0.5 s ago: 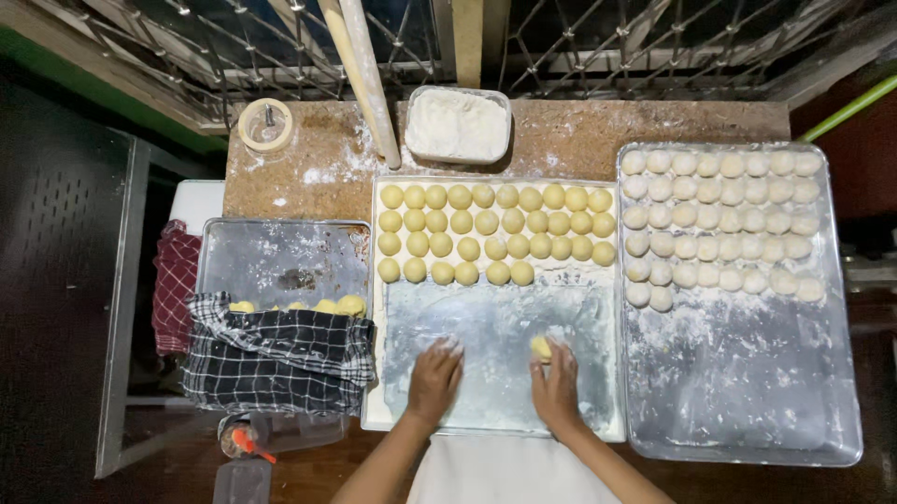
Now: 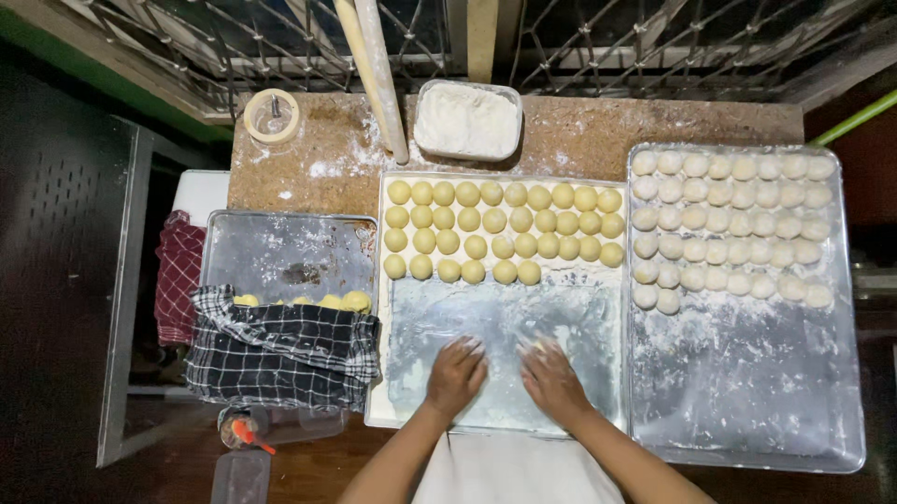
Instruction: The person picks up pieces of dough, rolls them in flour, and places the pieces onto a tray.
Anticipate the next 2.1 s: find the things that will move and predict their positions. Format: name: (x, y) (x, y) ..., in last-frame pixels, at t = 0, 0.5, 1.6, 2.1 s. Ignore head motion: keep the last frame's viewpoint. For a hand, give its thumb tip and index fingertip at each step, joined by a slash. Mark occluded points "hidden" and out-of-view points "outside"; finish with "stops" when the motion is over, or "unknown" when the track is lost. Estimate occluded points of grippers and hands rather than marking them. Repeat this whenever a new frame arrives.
left hand: (489, 364)/(488, 355) (496, 344)/(494, 339) (473, 354)/(469, 352) (500, 349)/(493, 349)
right hand: (523, 376)/(521, 360) (520, 351)/(525, 347) (554, 360)/(545, 349) (525, 354)/(527, 350)

